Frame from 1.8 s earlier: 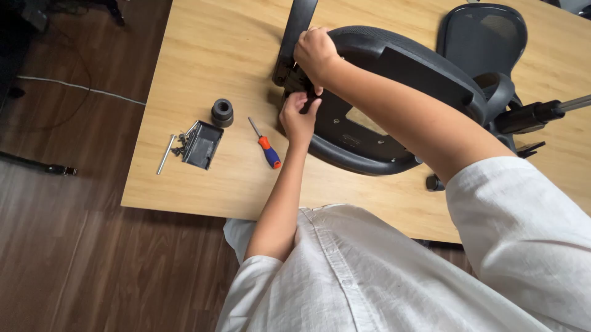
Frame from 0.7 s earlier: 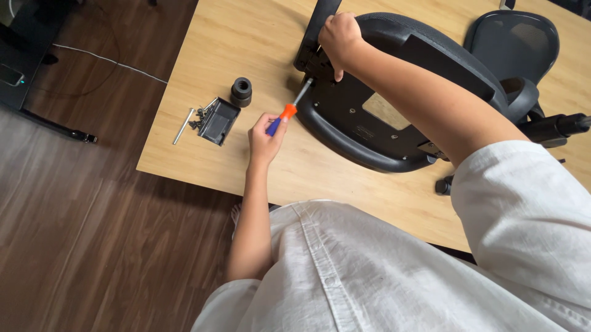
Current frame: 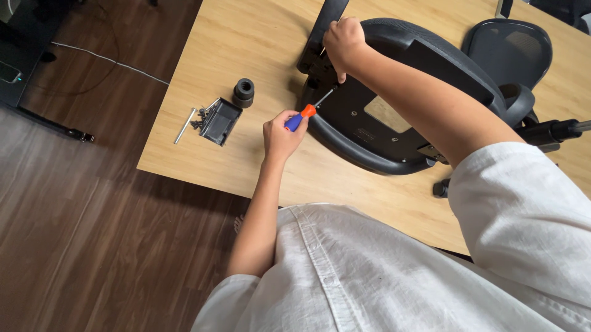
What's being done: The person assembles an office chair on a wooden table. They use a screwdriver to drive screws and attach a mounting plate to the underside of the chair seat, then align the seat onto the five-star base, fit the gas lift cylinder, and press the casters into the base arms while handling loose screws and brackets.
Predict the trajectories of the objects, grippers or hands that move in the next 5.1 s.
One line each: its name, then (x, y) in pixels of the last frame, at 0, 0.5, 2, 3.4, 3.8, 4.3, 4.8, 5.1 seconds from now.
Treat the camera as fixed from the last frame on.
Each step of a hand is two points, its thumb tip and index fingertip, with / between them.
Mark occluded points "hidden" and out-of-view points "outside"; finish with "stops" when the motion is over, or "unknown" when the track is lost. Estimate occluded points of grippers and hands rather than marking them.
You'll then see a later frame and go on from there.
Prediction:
orange and blue screwdriver: (307, 112) (307, 112) (307, 108) (313, 111) (316, 111) stops
left hand: (306, 117)/(298, 115) (306, 117)/(299, 115) (303, 119)/(288, 100) (311, 125)/(296, 107) (306, 114)/(306, 113) (311, 131)/(319, 121) (313, 120)/(317, 120) (316, 131)/(322, 122)

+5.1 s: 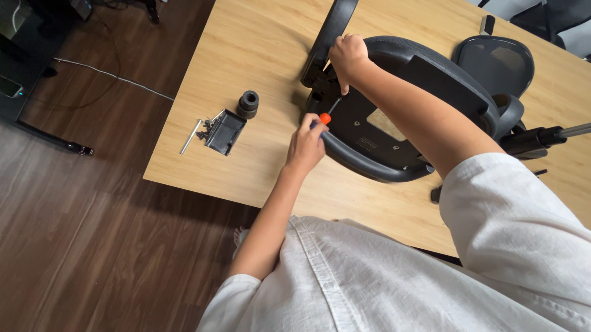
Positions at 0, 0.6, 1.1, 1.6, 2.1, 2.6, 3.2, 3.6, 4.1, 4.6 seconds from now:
orange and blue screwdriver: (324, 119) (323, 118) (323, 122) (323, 120) (322, 126) (322, 127) (325, 129) (322, 127) (296, 122) (269, 96)
left hand: (320, 137)/(325, 129) (319, 132)/(324, 116) (317, 125)/(316, 129) (323, 124)/(320, 128) (322, 135)/(315, 129) (319, 129)/(325, 135) (320, 128)/(329, 135) (323, 132)/(321, 134) (294, 124)/(298, 131) (274, 107)/(269, 98)
right hand: (349, 95)/(345, 60) (348, 96)/(343, 61) (350, 96)/(345, 62) (348, 97)/(343, 64) (349, 97)/(343, 64) (349, 98)/(343, 64) (349, 100)/(343, 67) (348, 100)/(343, 64) (336, 96)/(335, 64) (266, 84)/(267, 88)

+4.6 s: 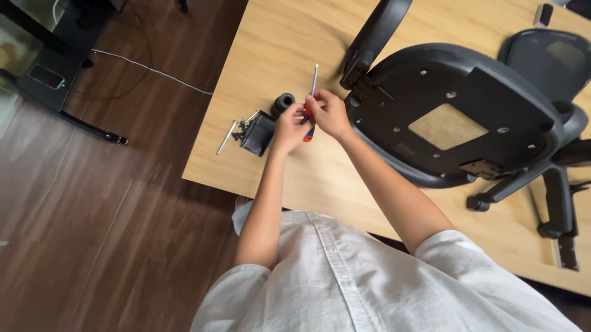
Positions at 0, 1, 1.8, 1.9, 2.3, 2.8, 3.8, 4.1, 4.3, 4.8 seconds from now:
orange and blue screwdriver: (310, 107) (304, 105) (317, 107) (327, 109) (354, 127) (362, 117) (368, 115) stops
small black screw: hidden (263, 121) (304, 78) (320, 82) (363, 96) (379, 91) (379, 95) (379, 96) (380, 95) (389, 88)
left hand: (316, 117)/(309, 107) (262, 119)/(262, 116) (297, 75)/(305, 72) (314, 79)/(322, 75) (360, 97)/(363, 96) (377, 91)/(379, 90) (377, 92)/(379, 95) stops
right hand: (309, 97)/(309, 99) (296, 101)/(299, 104) (315, 107)/(311, 98) (325, 107)/(324, 98) (353, 123)/(353, 121) (363, 112)/(358, 114) (367, 111)/(363, 112) (367, 110)/(362, 113) (369, 108)/(362, 111) (373, 110)/(364, 115)

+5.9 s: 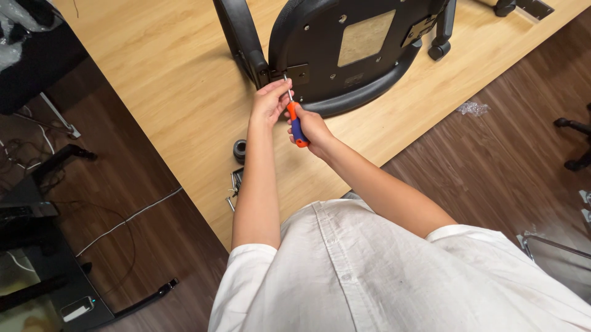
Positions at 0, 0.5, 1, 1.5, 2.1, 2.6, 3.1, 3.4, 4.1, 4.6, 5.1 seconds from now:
left hand: (288, 82)/(289, 81) (291, 85)/(291, 89) (290, 87)/(291, 90) (288, 84)/(290, 85) (290, 87)/(292, 87) (292, 83)/(292, 85) (288, 82)/(291, 83) (288, 84)/(293, 83) (285, 84)/(291, 85) (270, 75)/(250, 58) (273, 71)/(255, 54)
right hand: (297, 103)/(287, 116) (297, 105)/(287, 116) (291, 105)/(286, 114) (285, 109)/(290, 112) (288, 108)/(288, 119) (285, 108)/(288, 116) (287, 106)/(289, 114) (299, 99)/(290, 111) (294, 101)/(287, 114) (294, 102)/(286, 112) (290, 100)/(291, 114)

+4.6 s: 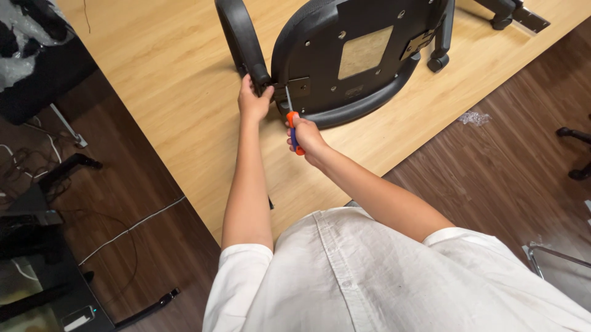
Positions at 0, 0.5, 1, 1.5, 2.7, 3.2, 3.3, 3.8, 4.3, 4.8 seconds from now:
orange and blue screwdriver: (293, 119) (296, 118) (297, 116) (277, 147) (282, 188) (281, 185) (277, 184) (296, 166) (316, 152) (313, 144)
black armrest with mounting bracket: (248, 50) (253, 49) (266, 72) stops
small black screw: hidden hidden hidden hidden (248, 203) (240, 187) (240, 181) (263, 156) (290, 116) (294, 106)
left hand: (272, 89)/(252, 73) (274, 86)/(258, 70) (256, 100)/(249, 94) (232, 167)/(229, 163) (256, 202)/(249, 202) (242, 187)/(241, 187) (237, 183)/(237, 182) (260, 160)/(258, 154) (287, 116)/(289, 113) (292, 108)/(293, 107)
right hand: (295, 115)/(287, 124) (290, 114)/(292, 127) (297, 110)/(288, 123) (272, 145)/(273, 157) (281, 198)/(282, 186) (277, 194)/(279, 189) (275, 193)/(277, 192) (292, 170)/(290, 172) (316, 150)/(310, 159) (312, 142)/(307, 152)

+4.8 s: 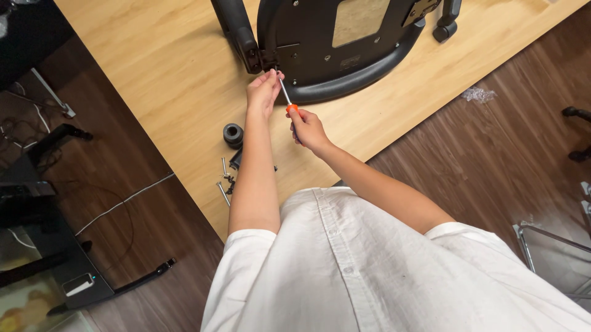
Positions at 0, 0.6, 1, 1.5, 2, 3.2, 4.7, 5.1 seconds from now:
black armrest with mounting bracket: (239, 30) (239, 30) (239, 30) (239, 30) (239, 30) (239, 30) (251, 12) (248, 11)
left hand: (274, 72)/(275, 71) (278, 65)/(281, 67) (282, 73)/(287, 72) (286, 74)/(288, 71) (286, 74)/(287, 68) (283, 70)/(289, 70) (268, 65)/(267, 45) (266, 64)/(266, 44)
right hand: (290, 107)/(286, 119) (287, 98)/(287, 107) (294, 96)/(285, 108) (292, 98)/(290, 106) (287, 102)/(286, 105) (286, 104)/(293, 107) (290, 107)/(288, 108) (293, 103)/(281, 111)

